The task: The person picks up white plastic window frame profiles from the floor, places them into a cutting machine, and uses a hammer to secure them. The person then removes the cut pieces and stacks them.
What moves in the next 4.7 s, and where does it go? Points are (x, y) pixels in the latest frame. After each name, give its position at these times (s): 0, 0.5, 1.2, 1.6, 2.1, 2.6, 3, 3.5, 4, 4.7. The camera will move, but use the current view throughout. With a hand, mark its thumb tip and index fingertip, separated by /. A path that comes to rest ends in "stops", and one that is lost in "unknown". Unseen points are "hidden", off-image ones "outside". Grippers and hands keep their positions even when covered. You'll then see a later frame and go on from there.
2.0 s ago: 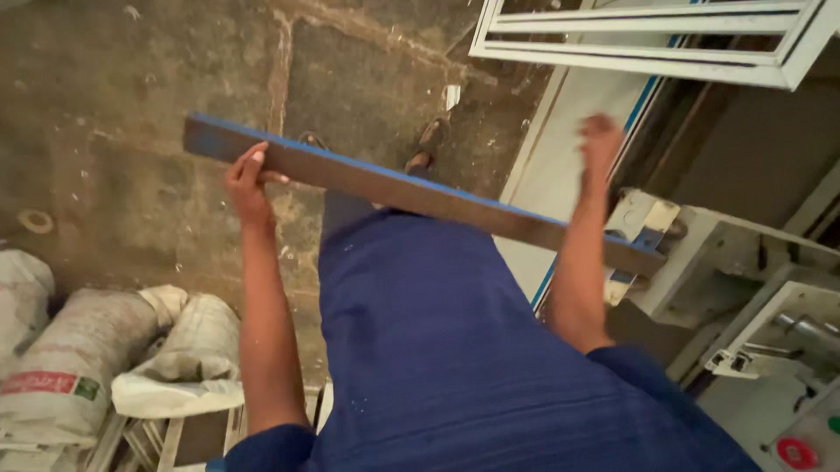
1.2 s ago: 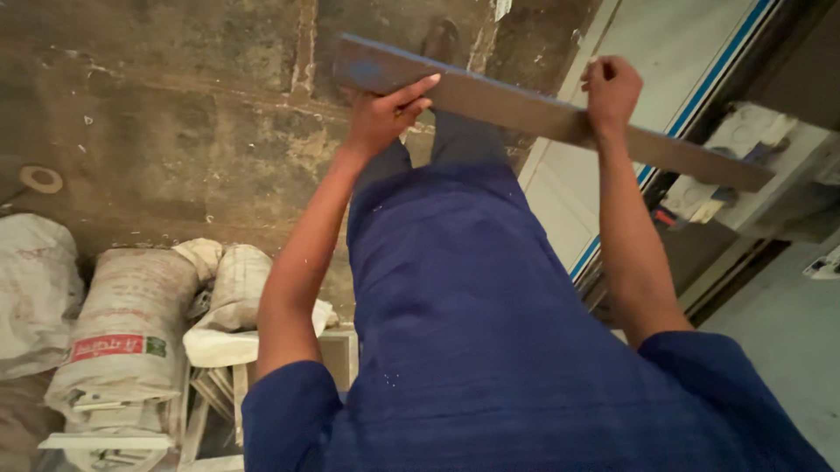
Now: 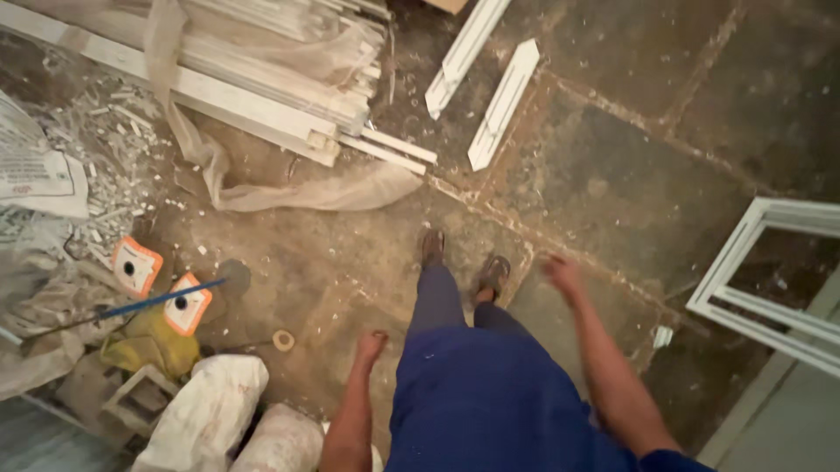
left hand: (396, 323)/(396, 324) (349, 183)/(352, 195) (380, 147)/(384, 139) (422, 94)/(418, 84) (405, 127)/(408, 126) (402, 111)/(402, 113) (423, 113)/(425, 117) (419, 124)/(415, 121) (422, 126)/(421, 126) (426, 133)/(426, 134)
right hand: (542, 249)/(538, 243) (453, 169)/(460, 160) (535, 100)/(530, 113) outside (493, 11)/(492, 20) outside (530, 11)/(532, 6) (504, 44)/(507, 51) (500, 84)/(489, 91) (493, 82)/(493, 83)

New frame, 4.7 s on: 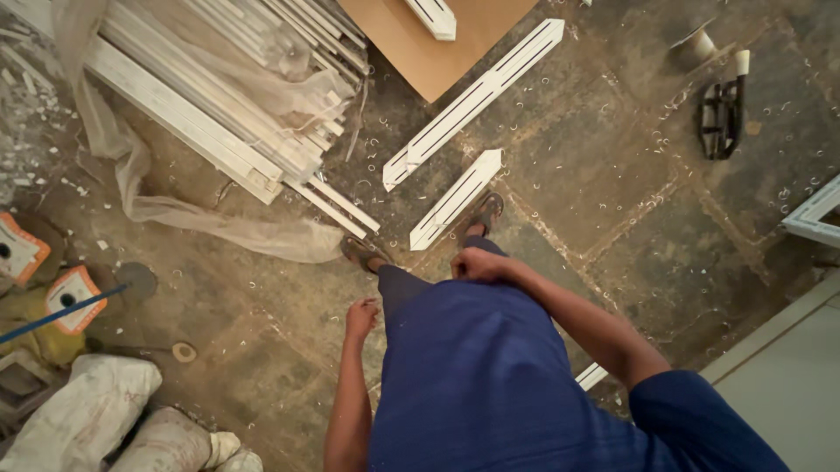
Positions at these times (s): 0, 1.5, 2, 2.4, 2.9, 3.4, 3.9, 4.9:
left hand: (383, 299)/(383, 289) (383, 297)/(383, 286) (382, 293)/(386, 286) (385, 287)/(386, 277) (385, 294)/(386, 284) (383, 293)/(386, 283) (387, 295)/(390, 284) (398, 229)/(404, 240)
right hand: (454, 284)/(454, 282) (452, 285)/(445, 279) (450, 286)/(446, 278) (450, 281)/(447, 275) (451, 279)/(443, 269) (448, 286)/(442, 278) (449, 287)/(442, 277) (441, 305)/(425, 304)

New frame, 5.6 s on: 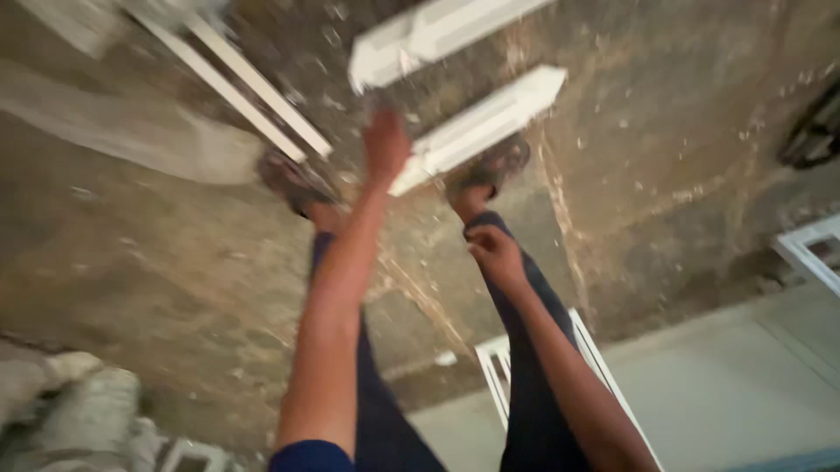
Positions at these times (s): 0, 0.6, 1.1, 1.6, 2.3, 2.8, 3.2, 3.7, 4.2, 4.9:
bundle of white plastic profiles: (453, 26) (431, 47) (490, 14) (515, 59) (560, 83) (623, 132) (631, 130) (622, 147) (630, 121) (592, 136)
short white plastic profile: hidden hidden hidden hidden outside outside outside outside (425, 24) (496, 103)
left hand: (414, 116)/(397, 71) (400, 61)/outside (427, 69)/outside (420, 177)/(381, 111) (409, 255)/(375, 190) (438, 287)/(424, 235) (466, 261)/(447, 225) (477, 10)/outside (457, 68)/(432, 28) (533, 165)/(516, 125)
right hand: (451, 234)/(457, 219) (514, 101)/(480, 94) (515, 100)/(470, 99) (509, 22)/(507, 47) (524, 103)/(502, 100) (588, 164)/(564, 147) (600, 161)/(581, 149) (638, 133)/(607, 128) (630, 126)/(603, 118) (588, 153)/(577, 146)

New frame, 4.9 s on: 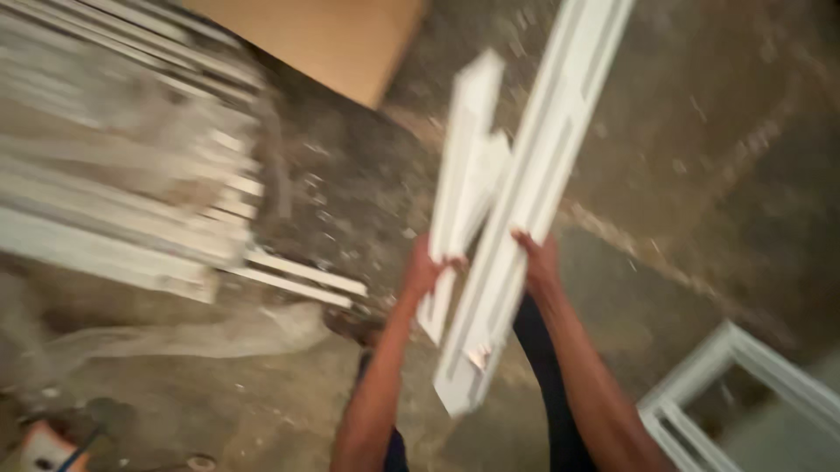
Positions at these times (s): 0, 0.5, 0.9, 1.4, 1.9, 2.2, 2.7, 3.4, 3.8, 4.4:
bundle of white plastic profiles: (534, 184) (563, 162) (666, 137) outside outside outside outside outside outside outside
short white plastic profile: (455, 197) (480, 264) (511, 223) (506, 396) outside outside outside hidden hidden hidden
left hand: (472, 245)/(448, 219) (537, 327)/(494, 288) (577, 342)/(557, 290) outside outside outside outside outside outside outside
right hand: (503, 216)/(505, 209) (522, 293)/(518, 268) (587, 306)/(581, 273) outside outside outside outside outside outside outside

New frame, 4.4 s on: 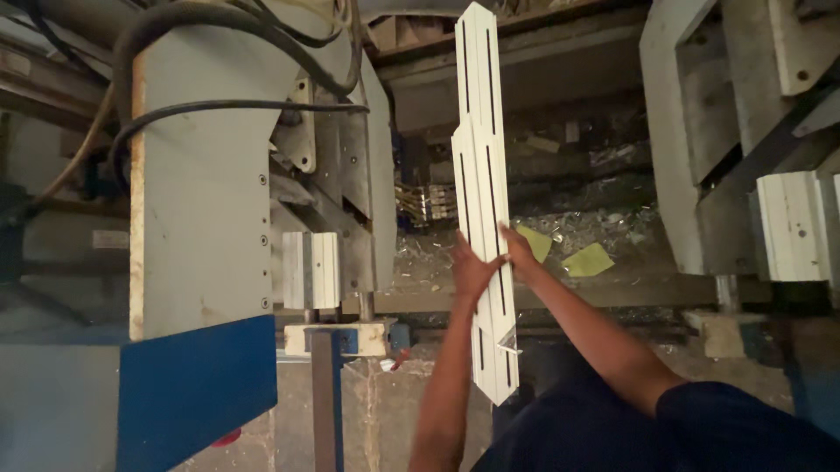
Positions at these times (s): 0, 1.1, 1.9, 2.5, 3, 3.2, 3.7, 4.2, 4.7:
bundle of white plastic profiles: (483, 203) (483, 203) (485, 220) (480, 244) (482, 241) (476, 231) (475, 234) (480, 238) (460, 253)
long white plastic profile: hidden hidden hidden (509, 217) (519, 216) (512, 212) (508, 218) (511, 225) (501, 244)
left hand: (508, 252)/(459, 222) (516, 279)/(456, 247) (517, 299)/(458, 266) (518, 306)/(457, 281) (514, 308)/(458, 281) (512, 306)/(459, 280) (508, 308)/(461, 280) (495, 298)/(460, 280) (474, 296)/(446, 275)
right hand: (497, 218)/(483, 223) (497, 224)/(489, 233) (500, 235)/(488, 240) (502, 232)/(496, 232) (511, 230)/(507, 233) (497, 233)/(498, 232) (493, 235)/(487, 227) (497, 243)/(495, 233) (475, 253)/(468, 238)

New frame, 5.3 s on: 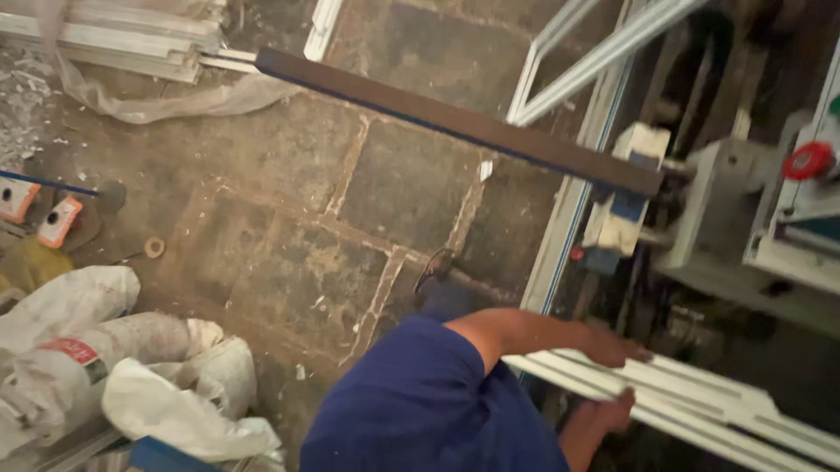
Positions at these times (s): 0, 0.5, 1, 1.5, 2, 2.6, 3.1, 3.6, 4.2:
bundle of white plastic profiles: (702, 391) (736, 399) (719, 398) (722, 397) (739, 395) (725, 393) (666, 352) stops
long white plastic profile: (682, 422) (681, 421) (684, 430) (681, 429) (677, 423) (677, 427) (689, 442) (655, 431) (609, 323)
left hand: (632, 374)/(678, 363) (637, 381)/(668, 351) (622, 393)/(667, 354) (615, 390)/(667, 355) (629, 388)/(673, 340) (635, 382)/(663, 335) (580, 257)/(591, 234) (602, 213)/(601, 218) (476, 239)/(461, 230)
right hand: (638, 380)/(634, 370) (645, 380)/(643, 368) (638, 392)/(635, 376) (641, 392)/(636, 371) (650, 393)/(646, 373) (646, 401)/(636, 373) (658, 413)/(669, 408) (679, 428)/(704, 433) (624, 323)/(644, 324)

